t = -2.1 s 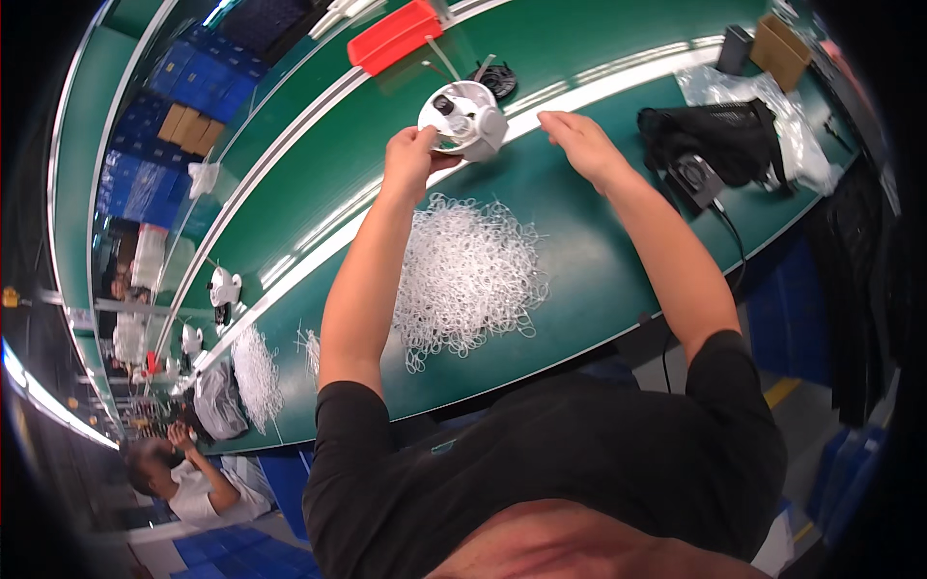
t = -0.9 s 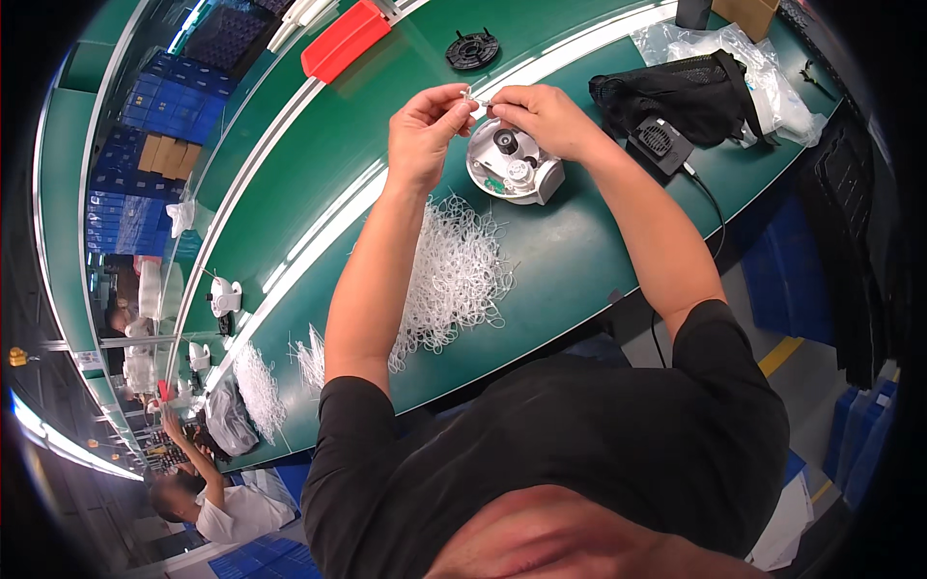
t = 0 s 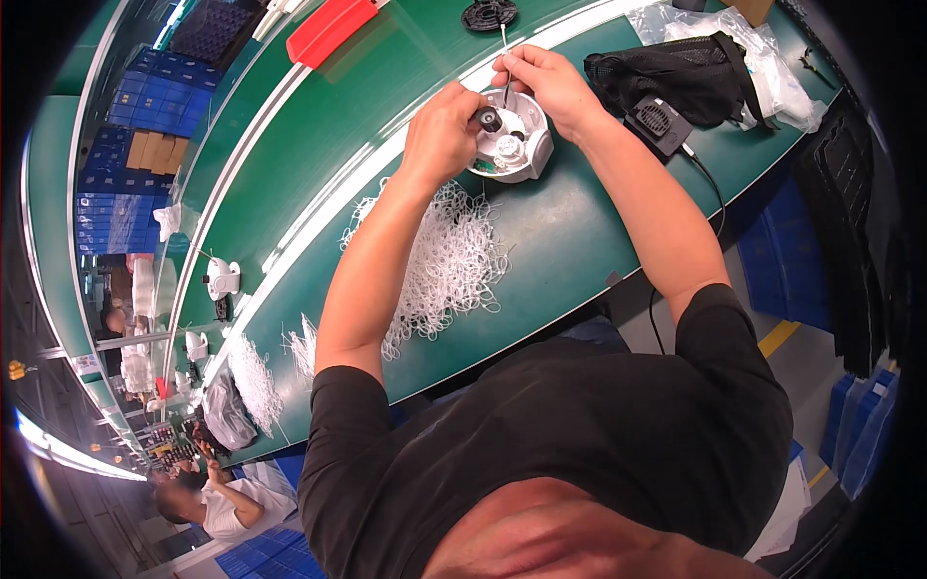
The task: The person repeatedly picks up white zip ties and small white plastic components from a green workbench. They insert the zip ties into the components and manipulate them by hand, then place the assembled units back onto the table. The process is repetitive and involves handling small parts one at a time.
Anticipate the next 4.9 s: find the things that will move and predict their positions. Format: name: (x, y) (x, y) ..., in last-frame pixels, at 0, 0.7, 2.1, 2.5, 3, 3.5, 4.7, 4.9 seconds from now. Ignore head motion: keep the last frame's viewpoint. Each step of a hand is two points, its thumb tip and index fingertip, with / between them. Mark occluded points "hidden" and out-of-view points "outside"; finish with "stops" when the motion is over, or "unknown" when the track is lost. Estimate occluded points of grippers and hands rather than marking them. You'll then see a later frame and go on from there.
white round plastic housing with wires: (508, 136) (505, 143) hidden outside stops
small white loop tie: hidden hidden hidden hidden (289, 341) (267, 303) (346, 249) (350, 245)
left hand: (477, 117)/(480, 107) (462, 111)/(458, 108) (273, 206)/(273, 218) (275, 317)/(271, 320) (291, 346)/(288, 349) (270, 310)/(268, 313) (330, 252)/(331, 245) (346, 251)/(346, 242)
right hand: (501, 62)/(492, 70) (505, 113)/(501, 100) (507, 81)/(509, 78) (509, 82)/(511, 77) (512, 82)/(514, 76) (402, 149)/(385, 132) (362, 250)/(360, 239) (352, 244)/(348, 230)

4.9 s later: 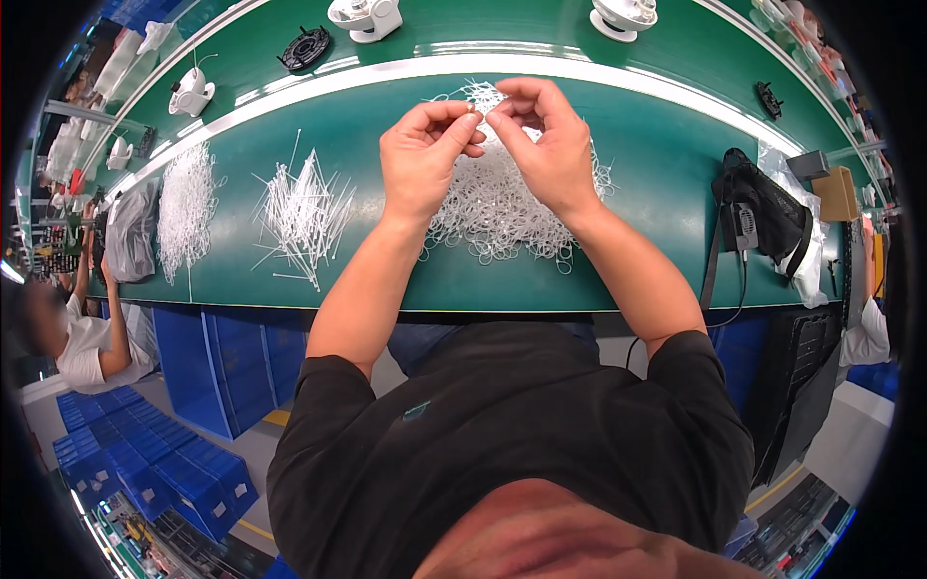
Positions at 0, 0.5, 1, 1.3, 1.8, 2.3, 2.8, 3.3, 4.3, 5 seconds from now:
white round plastic housing with wires: (365, 14) (365, 14) (365, 14) (365, 14) (365, 14) (365, 14) (365, 14) (365, 14) outside (706, 156)
small white loop tie: (481, 113) (475, 116) (478, 117) (481, 123) (481, 124) (508, 118) (530, 102) (508, 22) hidden hidden
left hand: (468, 115)/(470, 107) (465, 116)/(467, 107) (471, 122)/(473, 111) (478, 129)/(480, 121) (477, 131)/(479, 119) (499, 128)/(500, 114) (516, 85)/(523, 83) (496, 17)/(496, 18) outside (624, 112)/(614, 106)
right hand: (494, 115)/(499, 98) (487, 124)/(485, 112) (489, 123)/(489, 114) (488, 121)/(498, 109) (489, 126)/(507, 116) (525, 126)/(529, 113) (574, 126)/(572, 116) (625, 134)/(625, 130) (629, 127)/(632, 123) (683, 105)/(673, 101)

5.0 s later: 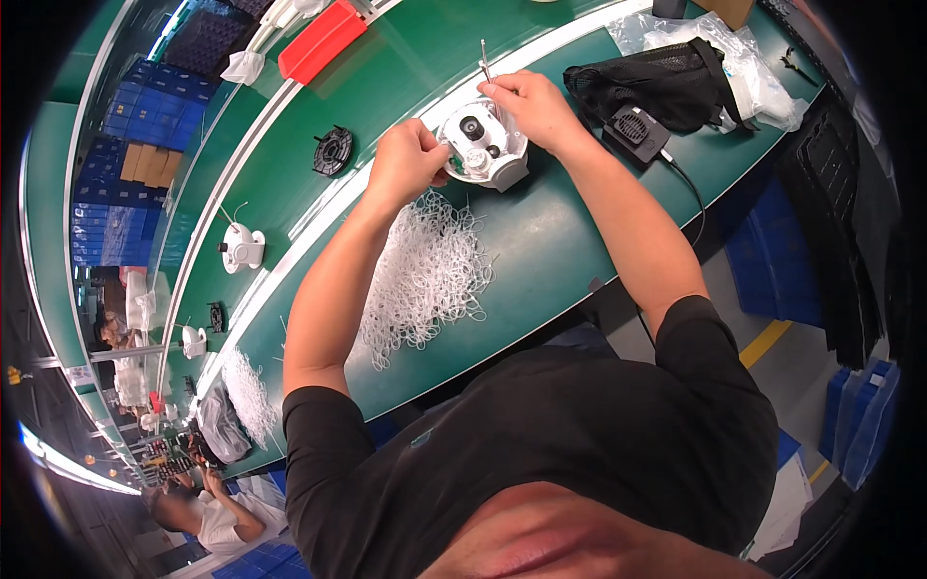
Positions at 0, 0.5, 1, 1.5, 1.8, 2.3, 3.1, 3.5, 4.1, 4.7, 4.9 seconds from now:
white round plastic housing with wires: (482, 145) (487, 146) (485, 151) (486, 148) (488, 145) (486, 152) (463, 35) (469, 16) (451, 28) stops
small white loop tie: hidden (424, 94) (456, 90) (461, 99) hidden hidden hidden hidden hidden hidden hidden
left hand: (446, 148)/(434, 154) (416, 96)/(422, 95) (450, 92)/(451, 94) (461, 105)/(454, 110) (453, 125)/(458, 115) (454, 123)/(449, 120) (443, 54)/(451, 62) (449, 31)/(459, 42) (282, 259)/(280, 266) (356, 216)/(349, 213) (358, 222)/(354, 218)
right hand: (485, 90)/(485, 90) (463, 89)/(458, 92) (467, 95)/(462, 97) (469, 92)/(463, 92) (484, 72)/(476, 86) (482, 123)/(483, 113) (498, 64)/(506, 57) (469, 103)/(474, 94) (470, 112)/(473, 104) (471, 127)/(475, 123) (470, 129)/(474, 124)

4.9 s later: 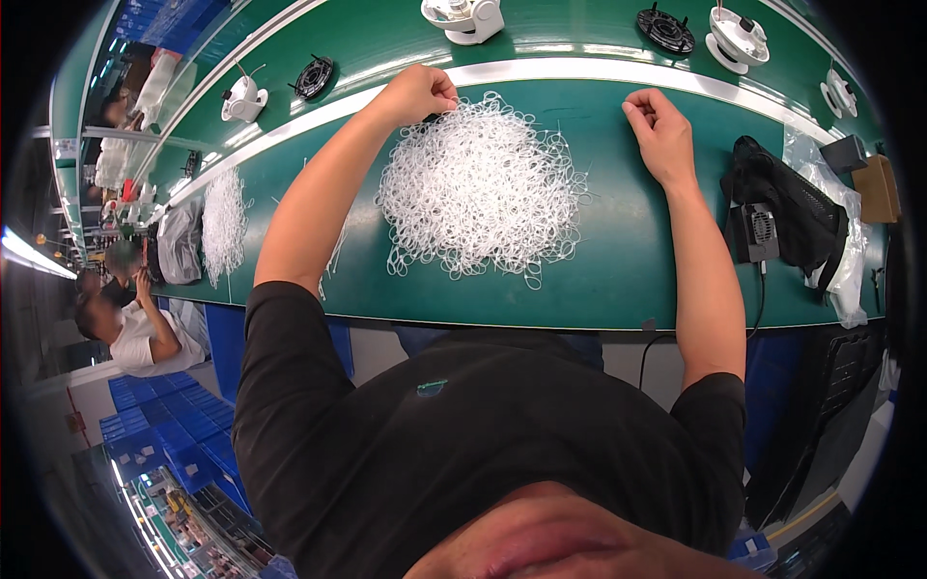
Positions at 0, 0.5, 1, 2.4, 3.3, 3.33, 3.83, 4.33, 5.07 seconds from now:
white round plastic housing with wires: (462, 14) (462, 14) outside (687, 149) (688, 146) (687, 146) (687, 145) (686, 143) (670, 141)
small white loop tie: (458, 104) (450, 52) hidden (645, 60) (655, 89) (654, 89) (652, 97) hidden hidden
left hand: (452, 108)/(449, 102) (447, 49)/(439, 54) (483, 4)/(483, 13) (644, 63)/(641, 54) (649, 92)/(642, 87) (648, 92)/(641, 86) (646, 102)/(642, 97) (626, 97)/(637, 93) (602, 93)/(592, 105)
right hand: (628, 106)/(632, 105) (625, 109)/(629, 107) (633, 91)/(629, 87) (665, 89)/(652, 83) (663, 96)/(658, 74) (664, 96)/(657, 74) (680, 83)/(667, 81) (662, 113)/(667, 106) (710, 90)/(686, 87)

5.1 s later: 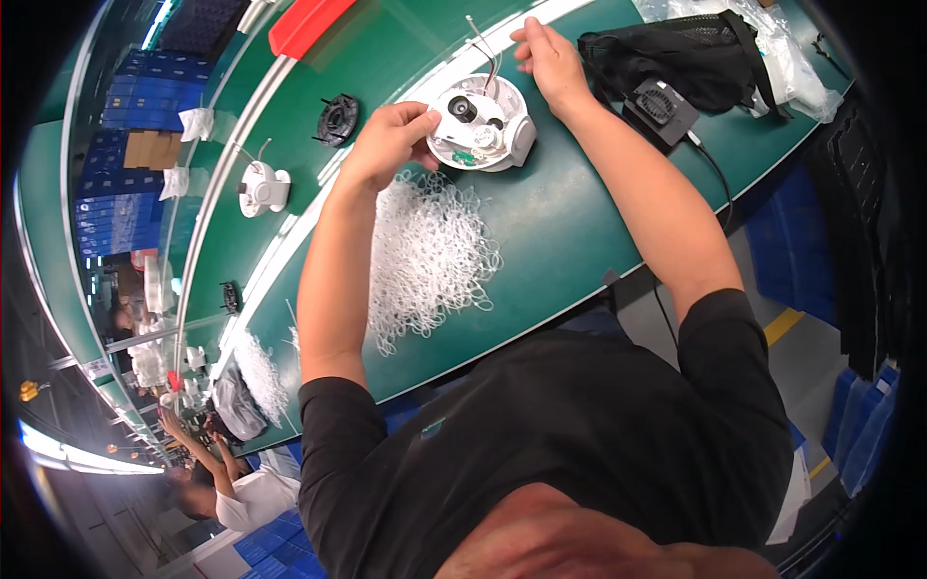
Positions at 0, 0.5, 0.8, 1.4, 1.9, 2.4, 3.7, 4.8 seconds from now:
white round plastic housing with wires: (479, 123) (405, 22) hidden hidden hidden hidden hidden hidden
white round plastic housing with wires: (264, 188) (264, 188) (264, 188) (264, 188) (264, 188) (289, 137) (482, 135) (479, 134)
small white loop tie: hidden hidden hidden (366, 184) (337, 171) hidden (419, 74) (459, 73)
left hand: (438, 112)/(444, 125) (378, 32)/(388, 38) (368, 70)/(364, 79) (363, 184)/(354, 186) (322, 166)/(323, 170) (277, 145)/(291, 148) (409, 78)/(412, 73) (463, 81)/(455, 82)
right hand: (523, 25)/(510, 38) (490, 51)/(497, 54) (494, 55)/(499, 52) (493, 59)/(497, 58) (491, 63)/(494, 60) (480, 70)/(483, 66) (474, 66)/(465, 67) (468, 73)/(458, 68)

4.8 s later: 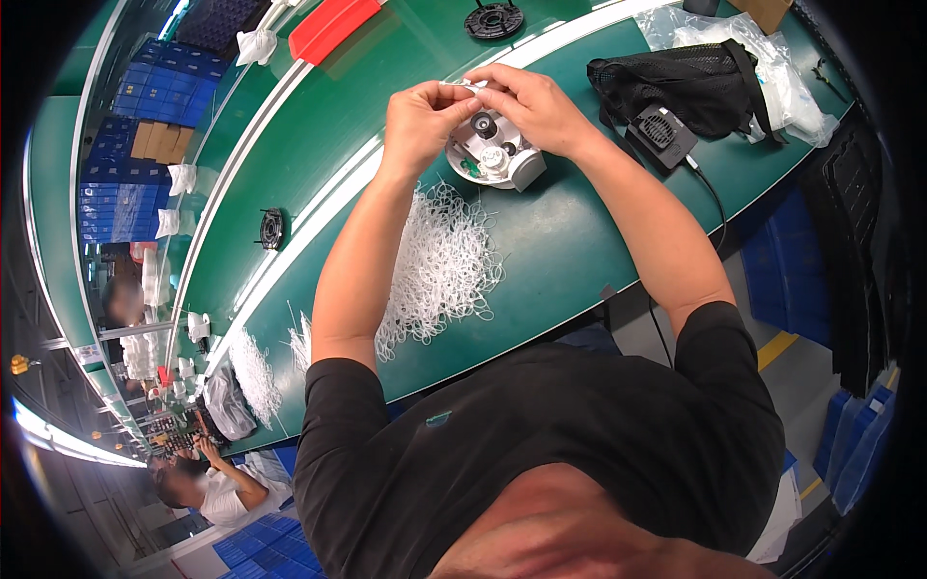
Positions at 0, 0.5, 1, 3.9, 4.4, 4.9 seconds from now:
white round plastic housing with wires: (494, 148) (498, 142) (494, 149) (373, 35) stops
left hand: (477, 100)/(470, 100) (476, 109)/(477, 102) (465, 120)/(466, 113) (194, 517)/(162, 505) (189, 235)/(190, 217) (399, 186)/(388, 180)
right hand: (483, 91)/(473, 87) (506, 62)/(493, 74) (489, 115)/(490, 104) (498, 91)/(503, 89) (509, 110)/(515, 108) (501, 107)/(507, 105)

